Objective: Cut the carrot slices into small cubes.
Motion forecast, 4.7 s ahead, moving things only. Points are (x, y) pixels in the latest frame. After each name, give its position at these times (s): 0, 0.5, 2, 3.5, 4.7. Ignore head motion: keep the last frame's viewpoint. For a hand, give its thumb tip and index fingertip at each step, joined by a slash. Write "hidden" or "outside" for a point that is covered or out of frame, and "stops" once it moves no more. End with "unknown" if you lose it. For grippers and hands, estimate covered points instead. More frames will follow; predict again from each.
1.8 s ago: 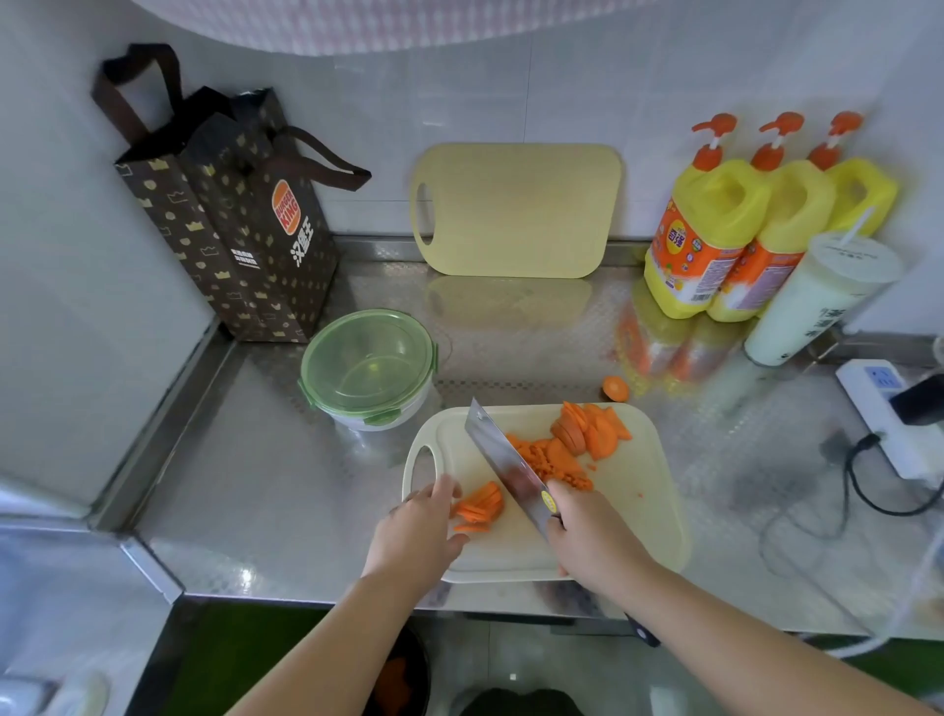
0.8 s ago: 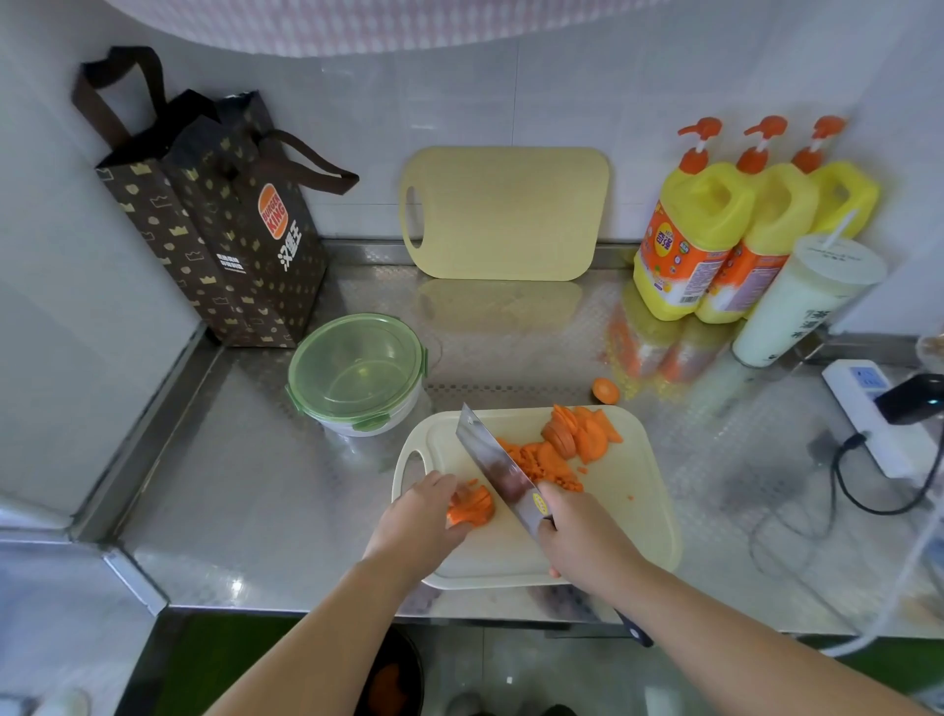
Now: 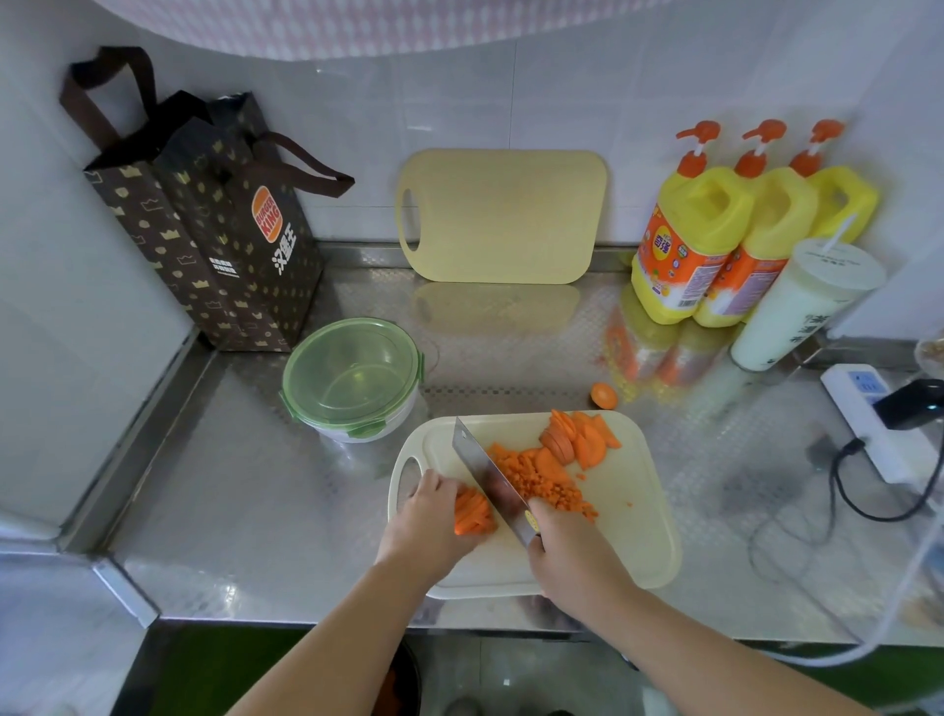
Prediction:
left hand: (490, 525)/(465, 486) (488, 509)/(495, 485) (484, 524)/(457, 489) (489, 511)/(477, 500) (483, 511)/(469, 494)
right hand: (536, 525)/(533, 531) (541, 520)/(543, 531) (528, 533)/(516, 528) (538, 551)/(513, 484) (540, 541)/(506, 451)

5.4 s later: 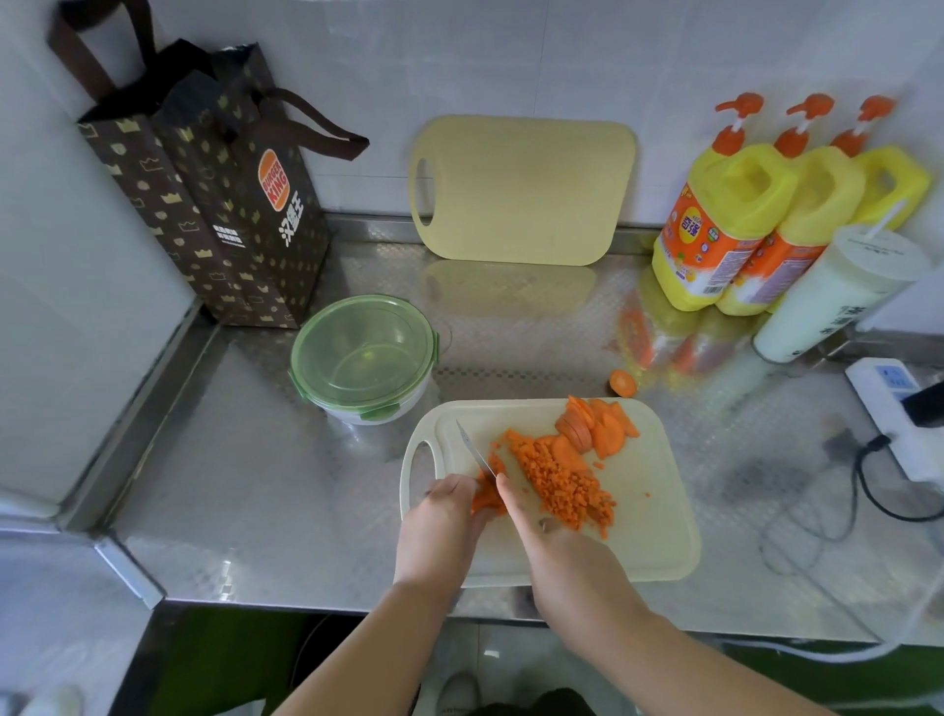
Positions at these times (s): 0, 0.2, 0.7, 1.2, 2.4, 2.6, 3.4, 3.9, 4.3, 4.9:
left hand: (494, 495)/(482, 490) (492, 495)/(481, 485) (497, 500)/(477, 482) (487, 500)/(474, 495) (494, 498)/(475, 478) (492, 497)/(475, 479) (486, 499)/(474, 491) (480, 502)/(467, 485) (481, 497)/(472, 493) (475, 494)/(463, 474)
right hand: (532, 548)/(525, 461) (542, 539)/(535, 452) (548, 534)/(536, 447) (532, 553)/(508, 461) (530, 545)/(522, 463) (534, 544)/(526, 460) (529, 541)/(518, 457) (541, 536)/(531, 460) (530, 553)/(507, 466) (533, 525)/(528, 445)

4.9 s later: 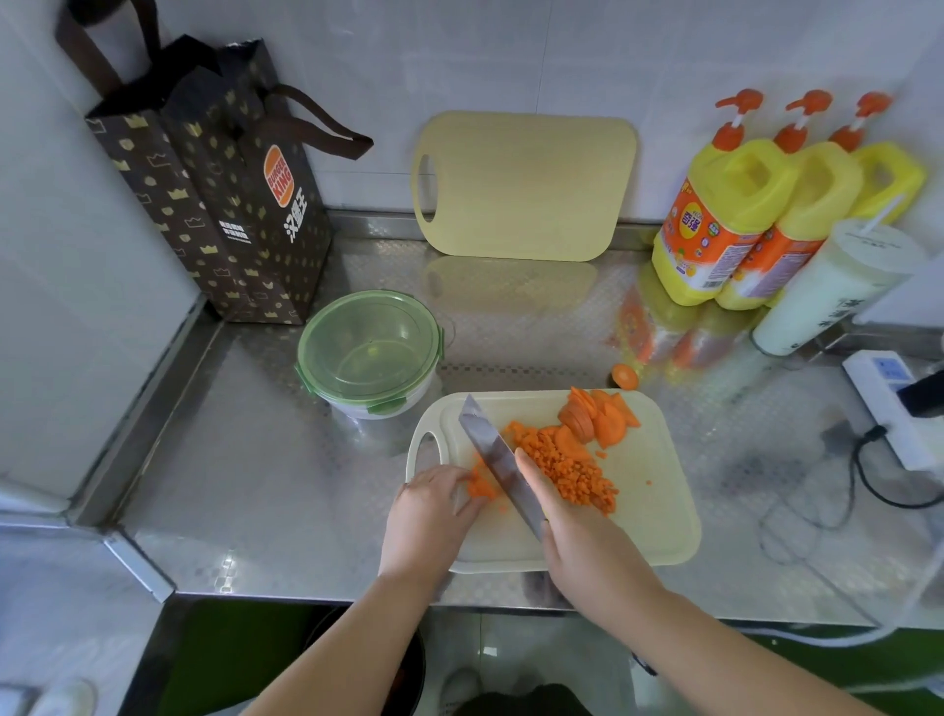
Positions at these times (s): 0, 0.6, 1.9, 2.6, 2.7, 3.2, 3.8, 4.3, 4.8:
steel cleaver with black handle: (504, 466) (502, 474) (507, 470) (483, 473) (479, 475) (495, 471) (476, 470) (539, 463) (585, 460)
bunch of carrot strips: (481, 483) (483, 486) (482, 479) (477, 486) (476, 488) (481, 478) (478, 486) (498, 461) hidden
left hand: (483, 486)/(470, 466) (454, 472)/(471, 461) (489, 482)/(475, 475) (479, 484)/(469, 488) (480, 483)/(466, 489) (474, 480)/(465, 476) (474, 476)/(463, 481) (475, 473)/(480, 446) (505, 479)/(521, 430)
right hand: (542, 514)/(537, 435) (545, 528)/(548, 447) (543, 518)/(541, 437) (536, 538)/(515, 450) (534, 543)/(512, 456) (544, 523)/(541, 440) (523, 550)/(514, 466) (577, 496)/(545, 426) (617, 481)/(589, 403)

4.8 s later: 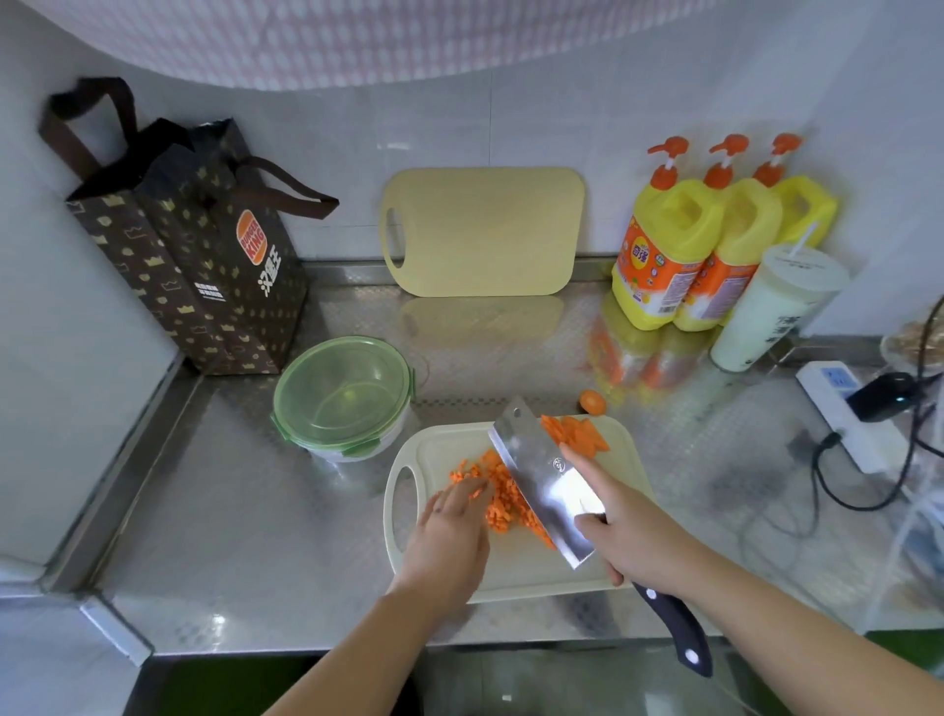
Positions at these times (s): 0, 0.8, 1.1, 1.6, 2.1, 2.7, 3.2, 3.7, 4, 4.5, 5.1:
steel cleaver with black handle: (550, 487) (555, 513) (540, 514) (540, 509) (519, 527) (594, 414) (593, 407) (575, 418) (533, 449) (539, 490) (550, 496)
small stack of carrot slices: (542, 470) (542, 470) (542, 470) (542, 470) (542, 470) (542, 470) (538, 458) (507, 455) (469, 479) (466, 446) (455, 452)
left hand: (478, 512)/(491, 462) (487, 497)/(520, 496) (477, 482)/(509, 470) (484, 469)/(520, 462) (437, 453)/(459, 447) (528, 439)/(523, 433) (544, 460)/(533, 457) (502, 455)/(514, 440) (460, 475)/(465, 465) (460, 438)/(461, 436) (444, 453)/(440, 439)
right hand: (582, 506)/(550, 432) (642, 522)/(608, 520) (635, 533)/(594, 509) (641, 534)/(598, 504) (561, 540)/(577, 549) (638, 455)/(650, 455) (639, 450)/(650, 449) (619, 458)/(638, 459) (578, 487)/(592, 490) (578, 531)/(575, 529) (594, 533)/(594, 531)

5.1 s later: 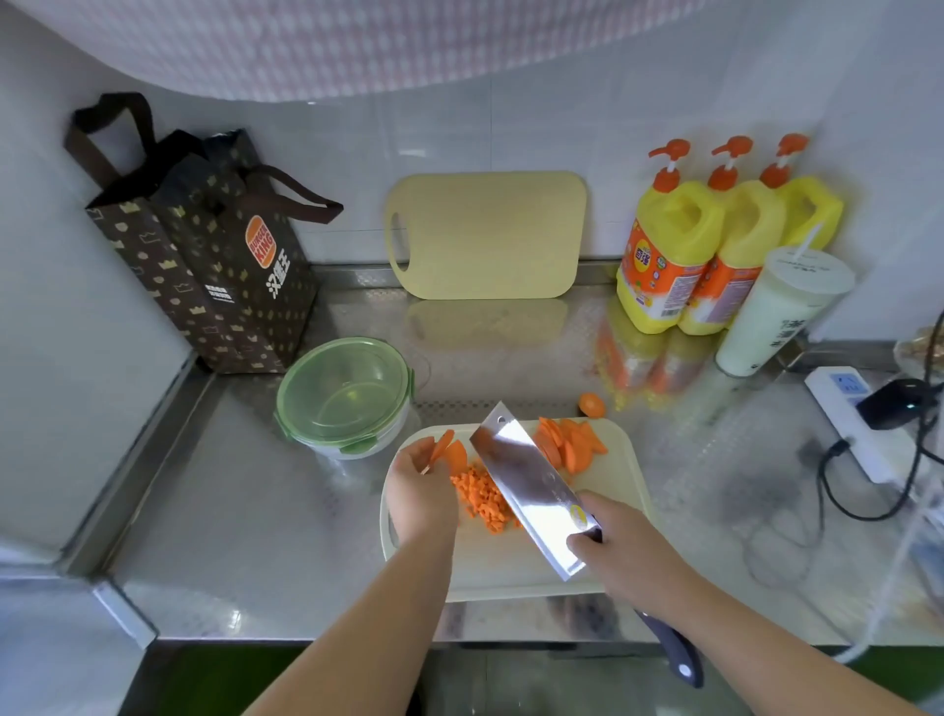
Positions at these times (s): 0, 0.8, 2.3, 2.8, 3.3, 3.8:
steel cleaver with black handle: (538, 496) (514, 495) (552, 458) (549, 453) (551, 510) (583, 510)
small stack of carrot slices: (448, 452) (440, 520) (466, 512) (465, 517) (460, 539) (460, 539)
left hand: (437, 452)/(434, 438) (427, 528)/(425, 512) (449, 514)/(460, 483) (466, 510)/(450, 498) (479, 471)/(504, 478) (510, 483)/(547, 484)
right hand: (582, 535)/(581, 532) (550, 523)/(529, 488) (594, 489)/(597, 493) (588, 486)/(595, 495) (649, 545)/(612, 522) (680, 548)/(636, 516)

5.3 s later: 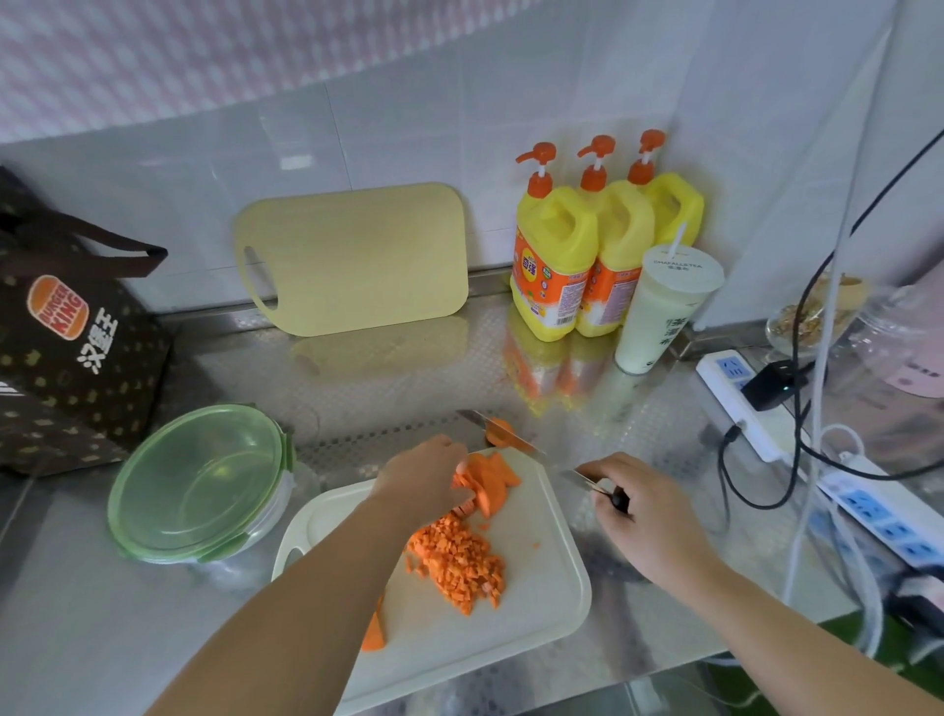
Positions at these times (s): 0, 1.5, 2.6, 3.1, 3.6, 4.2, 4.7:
steel cleaver with black handle: (531, 450) (418, 518) (385, 588) (388, 599) (373, 580) stops
small stack of carrot slices: (372, 627) (378, 597) (370, 610) (378, 604) (368, 577) stops
left hand: (474, 486)/(465, 464) (375, 589)/(353, 582) (376, 615)/(364, 594) (369, 623)/(379, 614) (355, 594)/(364, 579) (363, 563)/(351, 575) (361, 578)/(351, 581)
right hand: (595, 497)/(568, 479) (478, 552)/(453, 537) (419, 640)/(408, 618) (426, 651)/(413, 644) (400, 629)/(387, 599) (399, 630)/(383, 577) (401, 629)/(387, 601)

